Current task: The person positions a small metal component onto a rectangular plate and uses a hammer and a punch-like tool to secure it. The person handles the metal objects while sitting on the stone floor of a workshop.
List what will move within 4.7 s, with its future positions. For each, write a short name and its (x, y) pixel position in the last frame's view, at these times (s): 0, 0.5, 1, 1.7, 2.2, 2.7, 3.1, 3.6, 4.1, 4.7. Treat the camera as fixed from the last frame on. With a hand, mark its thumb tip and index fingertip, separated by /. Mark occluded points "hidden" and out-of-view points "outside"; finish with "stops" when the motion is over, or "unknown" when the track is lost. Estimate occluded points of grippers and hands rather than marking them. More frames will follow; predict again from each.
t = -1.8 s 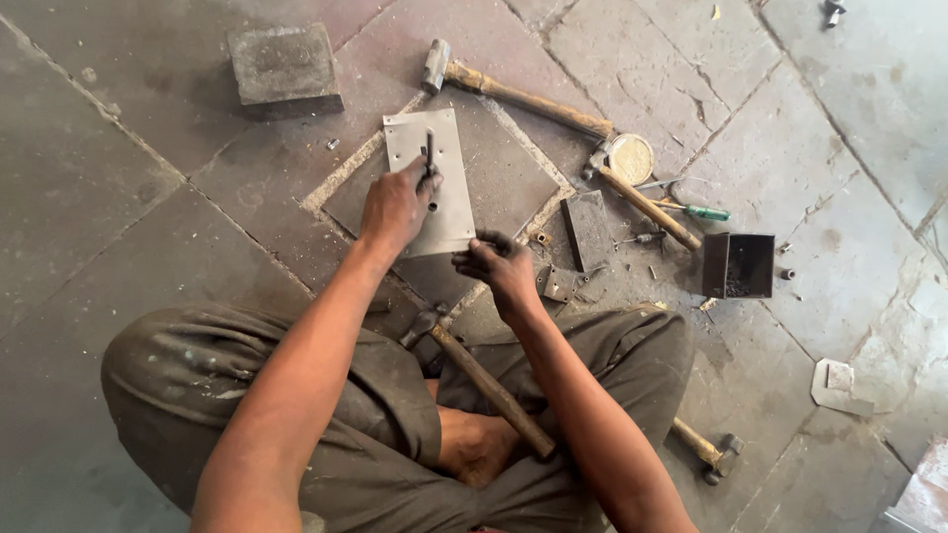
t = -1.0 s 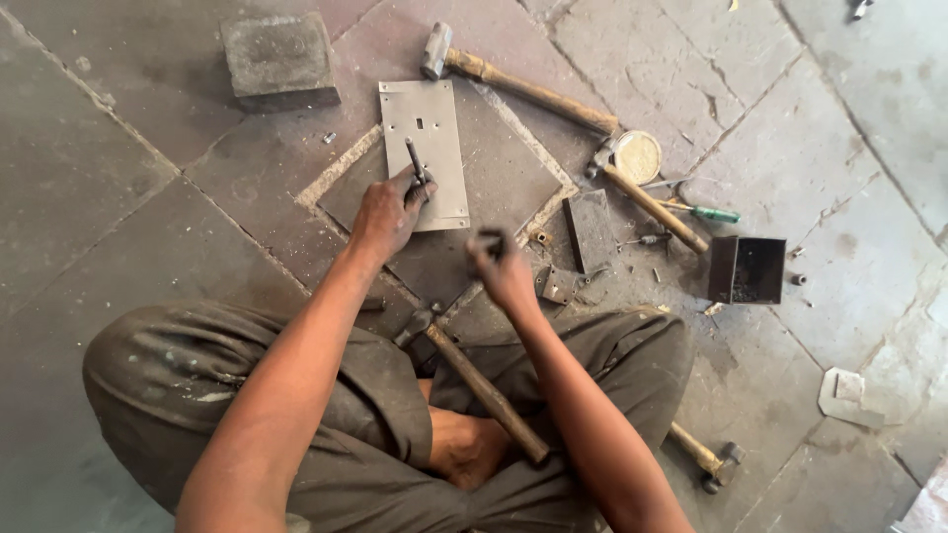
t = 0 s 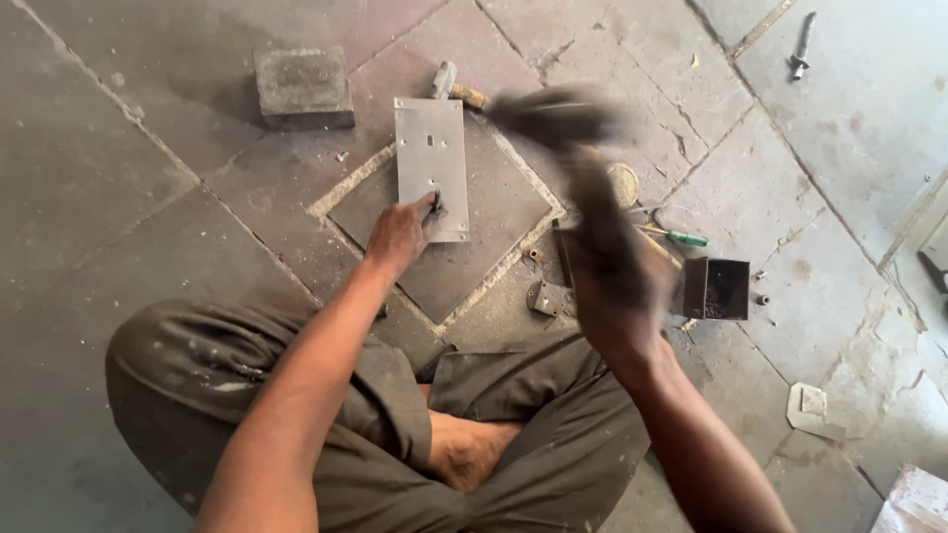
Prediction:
rectangular metal plate with holes: (431, 169) (431, 169) (431, 169) (429, 208) (423, 208) (426, 218) stops
ball-peen hammer with dark wooden handle: (595, 200) (524, 221) (530, 296) (483, 328) (506, 264) (514, 221) (495, 227) (470, 242) (440, 242) (513, 375)
thin steel punch: (436, 203) (440, 206) (408, 306) (443, 348) stops
small steel ring die: hidden hidden (411, 298) (408, 343) stops
left hand: (441, 215)/(440, 199) (441, 217)/(440, 202) (421, 294)/(408, 267) (378, 229)/(382, 227) (412, 252)/(398, 176) (415, 258)/(413, 180) (420, 254)/(413, 180) (401, 261)/(393, 183) (400, 261)/(389, 180) (396, 234)/(348, 193)
right hand: (536, 260)/(552, 184) (522, 255)/(514, 209) (516, 285)/(528, 257) (471, 341)/(481, 294) (505, 273)/(503, 233) (508, 244)/(519, 203) (491, 246)/(488, 206) (470, 254)/(467, 214) (440, 259)/(434, 218) (623, 283)/(620, 258)

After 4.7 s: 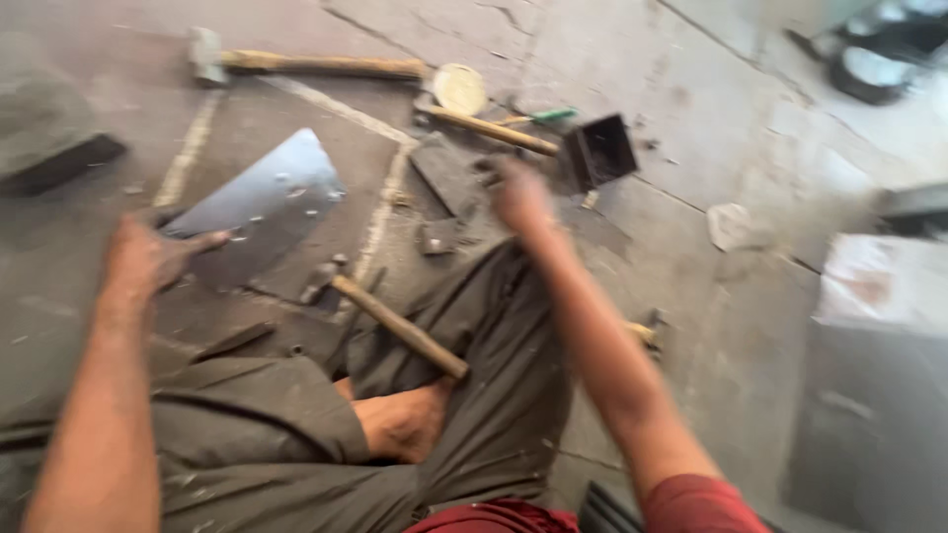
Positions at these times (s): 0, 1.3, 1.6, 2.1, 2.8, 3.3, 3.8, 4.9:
rectangular metal plate with holes: (255, 210) (250, 277) (215, 275) (209, 227) (225, 252) (247, 246) (237, 244) (205, 202)
T-handle tap wrench: hidden (191, 275) (139, 282) (155, 254) (158, 272) (240, 258) (233, 237) (126, 268)
left hand: (236, 238)/(164, 216) (220, 236)/(218, 225) (167, 236)/(159, 234) (145, 201)/(145, 197) (166, 210)/(160, 214) (200, 220)/(195, 226) (213, 218)/(188, 215) (149, 192)/(150, 192)
right hand: (502, 191)/(488, 167) (226, 287)/(171, 255) (202, 291)/(125, 261) (165, 211)/(169, 156) (202, 292)/(162, 258) (265, 230)/(260, 180) (228, 233)/(249, 213) (201, 243)/(222, 160)

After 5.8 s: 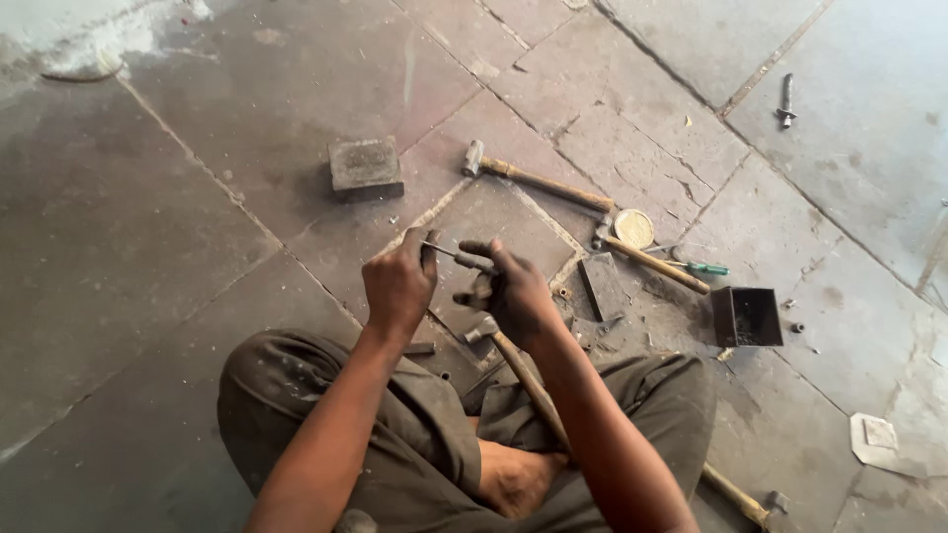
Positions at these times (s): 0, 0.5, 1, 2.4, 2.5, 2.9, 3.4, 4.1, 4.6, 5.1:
rectangular metal plate with holes: (444, 281) (452, 274) (448, 272) (467, 305) (466, 307) (457, 308) (451, 299) (454, 300) (446, 294) (450, 289)
T-handle tap wrench: (470, 261) (469, 266) (458, 256) (490, 295) (488, 298) (493, 312) (486, 292) (487, 296) (479, 288) (478, 287)
left hand: (436, 234)/(422, 224) (437, 238)/(426, 235) (430, 238)/(419, 236) (463, 279)/(456, 266) (468, 285)/(464, 265) (461, 281)/(463, 272) (460, 270)/(450, 262) (450, 276)/(447, 261) stops
right hand: (485, 250)/(469, 238) (485, 265)/(488, 238) (489, 261)/(490, 229) (520, 286)/(495, 285) (517, 281)/(494, 278) (538, 270)/(520, 261) (518, 302)/(517, 274) (520, 286)/(502, 296) (512, 290)/(511, 280) (500, 314)/(528, 280)

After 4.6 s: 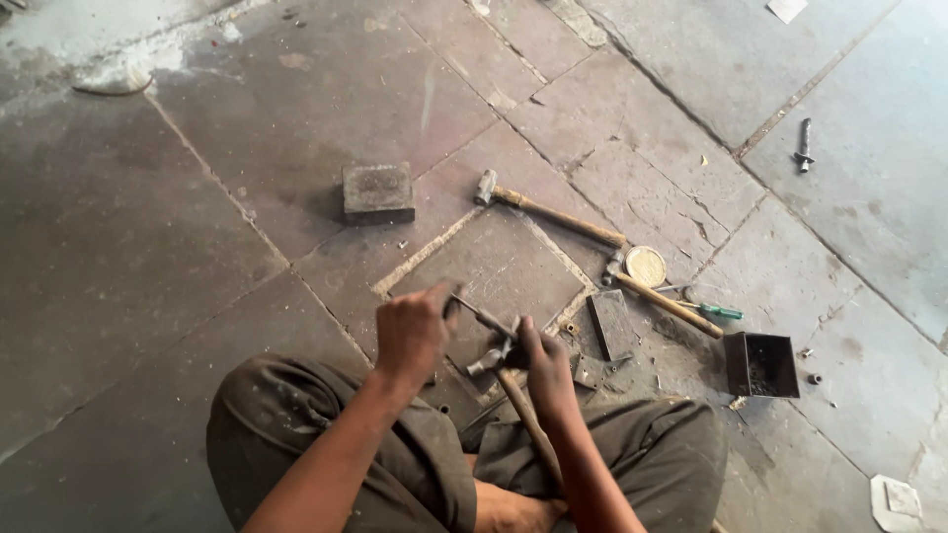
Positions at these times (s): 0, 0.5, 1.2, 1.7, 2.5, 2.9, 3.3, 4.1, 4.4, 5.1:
rectangular metal plate with holes: (455, 323) (459, 317) (464, 326) (444, 347) (466, 362) stops
T-handle tap wrench: (489, 320) (488, 320) (495, 327) (479, 355) (541, 322) (547, 326) (548, 324) (549, 322) (548, 323) (543, 338)
left hand: (460, 295)/(458, 289) (458, 300)/(453, 290) (472, 305)/(468, 293) (463, 342)/(467, 297) (479, 327)/(444, 341) (484, 330)/(451, 345) stops
right hand: (522, 325)/(521, 313) (509, 351)/(539, 316) (537, 339)/(530, 330) (501, 358)/(482, 380) (527, 331)/(532, 301) (530, 330)/(532, 319) (526, 329)/(536, 313) (533, 331)/(532, 312) (528, 328)/(538, 305) (535, 336)/(531, 317)

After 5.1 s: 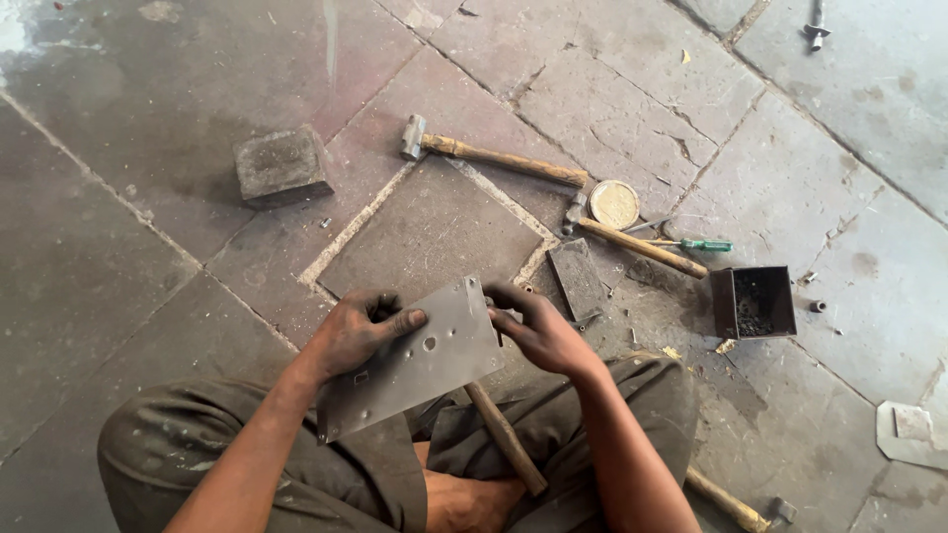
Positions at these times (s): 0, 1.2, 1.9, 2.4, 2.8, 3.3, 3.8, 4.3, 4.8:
rectangular metal plate with holes: (412, 358) (406, 327) (364, 319) (354, 327) (397, 300) (399, 310) (402, 305) (394, 301) (373, 303)
T-handle tap wrench: (496, 315) (500, 296) (390, 294) (407, 304) (436, 299) (434, 294) (438, 286) (444, 275) (488, 298)
left hand: (424, 320)/(395, 333) (401, 299)/(392, 323) (364, 290)/(364, 262) (365, 291)/(365, 271) (423, 280)/(405, 268) (422, 273)/(415, 272) (427, 271)/(403, 281) (413, 249)/(408, 254) (382, 242)/(378, 260)
right hand: (485, 317)/(482, 291) (482, 300)/(494, 279) (407, 313)/(373, 276) (409, 311)/(388, 272) (437, 303)/(431, 282) (435, 299)/(435, 284) (436, 290)/(451, 265) (456, 295)/(449, 259) (498, 300)/(495, 286)

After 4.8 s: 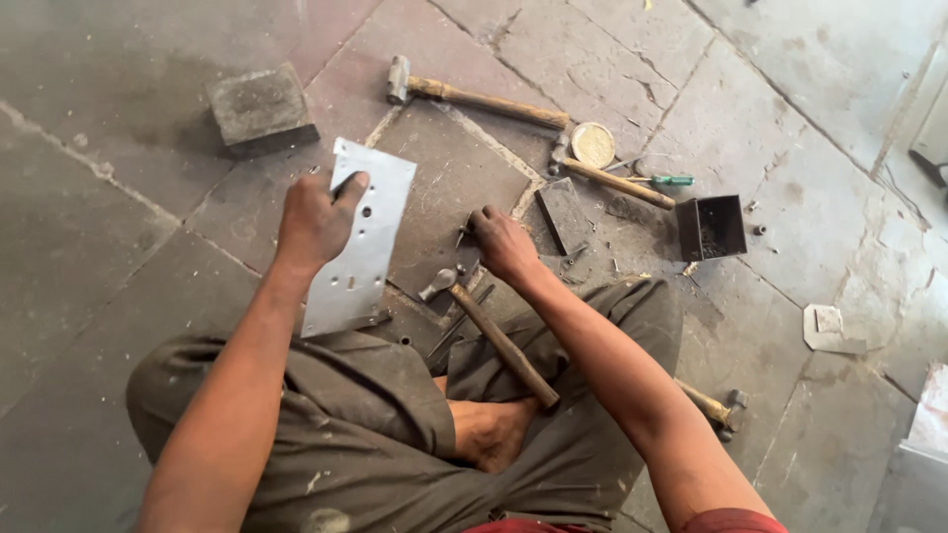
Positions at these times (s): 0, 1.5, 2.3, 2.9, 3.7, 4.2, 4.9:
rectangular metal plate with holes: (357, 238) (383, 246) (375, 254) (357, 248) (366, 260) (372, 261) (371, 269)
T-handle tap wrench: (465, 232) (442, 217) (414, 222) (401, 217) (402, 227) (419, 238) (414, 239)
left hand: (361, 171)/(356, 193) (378, 175)/(384, 189) (380, 195)/(372, 207) (362, 179)/(356, 199) (367, 192)/(360, 213) (379, 195)/(373, 213) (378, 200)/(370, 214)
right hand: (475, 233)/(471, 219) (432, 226)/(429, 206) (422, 246)/(412, 223) (432, 231)/(430, 214) (408, 243)/(406, 227) (437, 251)/(436, 233) (423, 248)/(421, 236)

